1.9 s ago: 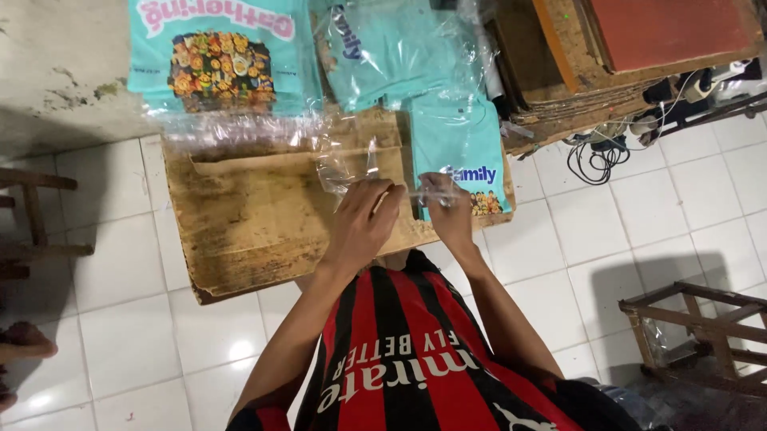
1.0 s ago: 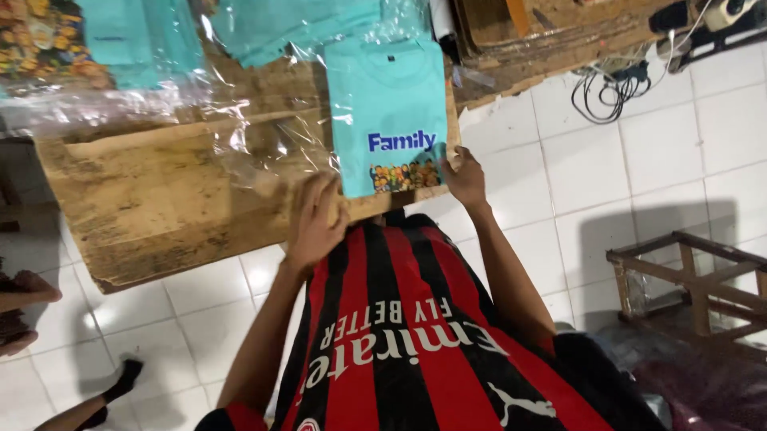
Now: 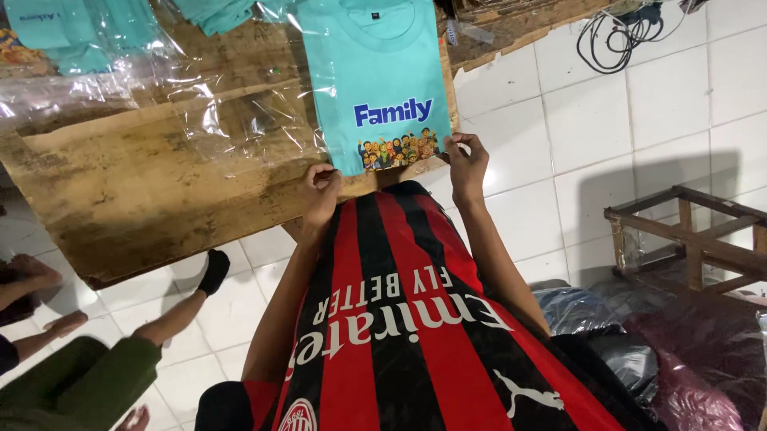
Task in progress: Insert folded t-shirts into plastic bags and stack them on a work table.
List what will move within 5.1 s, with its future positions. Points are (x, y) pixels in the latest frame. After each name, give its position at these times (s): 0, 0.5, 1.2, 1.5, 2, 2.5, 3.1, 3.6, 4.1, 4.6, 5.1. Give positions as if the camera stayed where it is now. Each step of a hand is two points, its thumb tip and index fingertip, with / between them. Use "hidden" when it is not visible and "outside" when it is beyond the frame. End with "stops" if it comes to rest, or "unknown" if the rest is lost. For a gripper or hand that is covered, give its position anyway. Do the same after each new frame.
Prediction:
turquoise folded Family t-shirt: (378, 86) (380, 81) (378, 85) (377, 83) (385, 120) (384, 120) (379, 121) (366, 117) (368, 110) (397, 109) (486, 118)
clear plastic bag: (254, 122) (254, 122) (254, 122) (254, 122) (254, 122) (254, 122) (254, 122) (254, 122) (254, 122) (305, 104) (349, 88)
left hand: (337, 172)/(332, 169) (339, 168)/(329, 164) (344, 168)/(330, 164) (337, 159)/(327, 151) (352, 182)/(327, 166) (361, 164)/(336, 169) (354, 151)/(326, 139) (316, 134)/(352, 131) (354, 176)/(345, 156) (308, 126)/(307, 122) (341, 89)/(342, 82)
right hand: (447, 139)/(449, 142) (437, 134)/(440, 130) (423, 128)/(434, 119) (426, 119)/(430, 109) (426, 153)/(429, 136) (415, 142)/(417, 134) (406, 132)/(420, 105) (341, 156)/(388, 95) (379, 134)/(390, 92) (428, 128)/(425, 101) (516, 169)/(502, 141)

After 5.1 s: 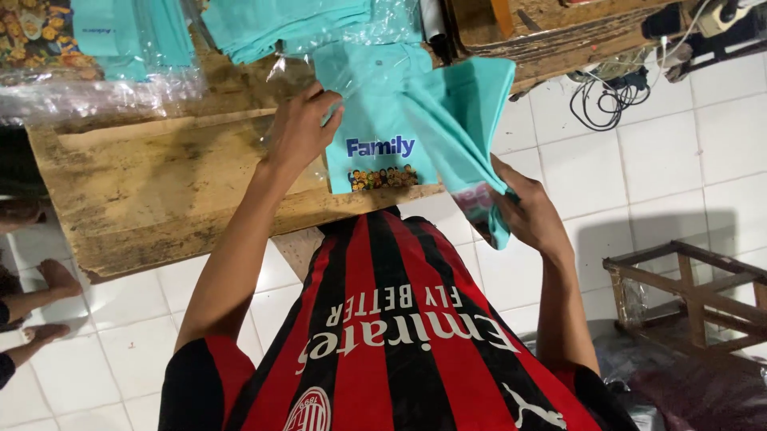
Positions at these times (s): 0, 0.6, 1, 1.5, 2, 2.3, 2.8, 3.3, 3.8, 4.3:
turquoise folded Family t-shirt: (465, 141) (392, 159) (345, 136) (288, 145) (198, 166) (239, 160) (191, 176) (220, 172) (236, 176) (149, 201)
clear plastic bag: (342, 102) (320, 119) (307, 129) (262, 144) (193, 175) (202, 176) (183, 183) (216, 176) (233, 179) (136, 206)
left hand: (339, 110)/(340, 104) (359, 129)/(361, 127) (383, 163)/(388, 152) (309, 146)/(286, 159) (291, 190)/(273, 191) (263, 210)/(281, 208) (257, 209)/(254, 206) (254, 215)/(240, 209) (237, 214)/(221, 202) (184, 204)/(183, 177)
right hand: (490, 186)/(476, 159) (417, 180)/(392, 155) (389, 174)/(386, 171) (361, 181)/(336, 153) (298, 191)/(284, 162) (316, 181)/(297, 156) (247, 225)/(223, 201) (307, 226)/(298, 207) (327, 180)/(342, 180) (288, 166)/(297, 121)

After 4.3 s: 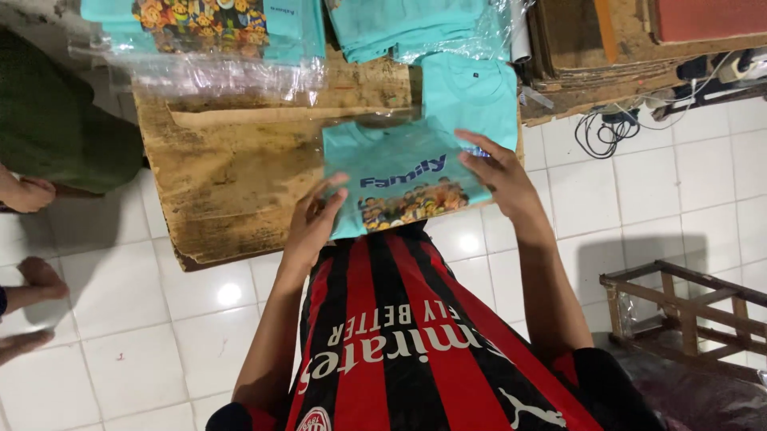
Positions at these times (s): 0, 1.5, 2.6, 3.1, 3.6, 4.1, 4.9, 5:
turquoise folded Family t-shirt: (401, 175) outside outside stops
clear plastic bag: (401, 177) outside outside stops
turquoise folded Family t-shirt: (471, 105) (471, 105) (471, 105) (471, 105) (471, 105) (471, 105) (450, 134) (454, 133)
left hand: (339, 190)/(330, 165) (114, 19)/outside (333, 182)/(330, 163) (386, 188)/(364, 158) (380, 188)/(363, 156) (401, 169)/(385, 157) (426, 157)/(408, 145) (426, 156)/(401, 149)
right hand: (459, 159)/(464, 120) (301, 7)/outside (439, 135)/(456, 114) (443, 165)/(453, 139) (451, 166)/(456, 137) (484, 144)/(507, 129) (477, 143)/(484, 145) (480, 140)/(486, 141)

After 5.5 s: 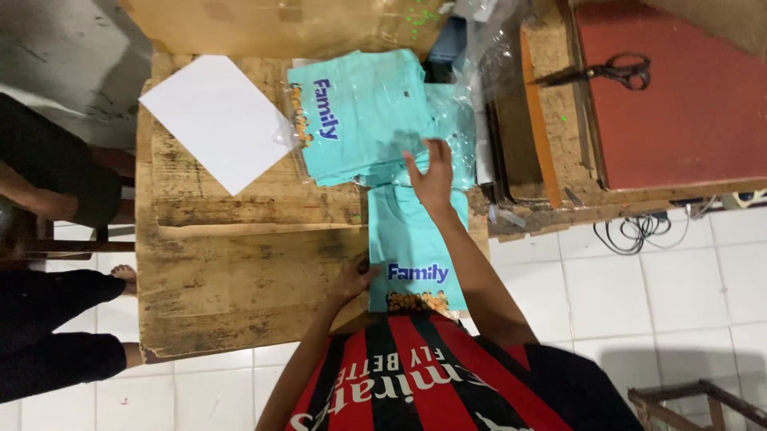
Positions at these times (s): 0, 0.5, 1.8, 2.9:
clear plastic bag: hidden (368, 186) (359, 276) (218, 217)
left hand: (381, 266)/(376, 266) (362, 277)/(364, 253) (343, 290)/(345, 301) (143, 293)/(126, 302)
right hand: (412, 154)/(421, 146) (396, 183)/(398, 186) (364, 276)/(365, 282) (299, 226)/(288, 245)

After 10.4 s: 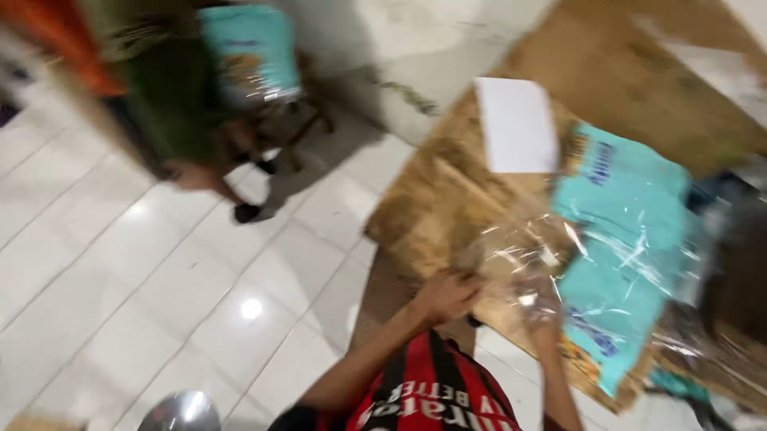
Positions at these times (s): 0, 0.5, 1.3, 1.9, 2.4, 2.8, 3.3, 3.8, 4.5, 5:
turquoise folded Family t-shirt: (605, 311) (605, 311) (605, 311) (605, 311) (605, 311) (605, 311) (611, 312) (597, 312) (625, 312) (604, 325)
clear plastic bag: (527, 254) (568, 219) (581, 156) (567, 173) (532, 177) (540, 201) (534, 206) stops
left hand: (485, 303)/(490, 292) (541, 248)/(548, 244) (543, 176)/(547, 174) (510, 196)/(523, 193) (512, 219)/(519, 215) (525, 244)/(531, 245) (567, 320)/(541, 301) (528, 336)/(521, 328) (567, 320)/(542, 311) (553, 327)/(522, 319)
right hand: (546, 301)/(537, 299) (568, 259)/(556, 270) (581, 200)/(567, 206) (580, 219)/(557, 206) (527, 238)/(515, 236) (583, 327)/(583, 321) (616, 352)/(633, 360) (592, 384)/(601, 393) (645, 375)/(638, 375) (632, 370)/(632, 373)

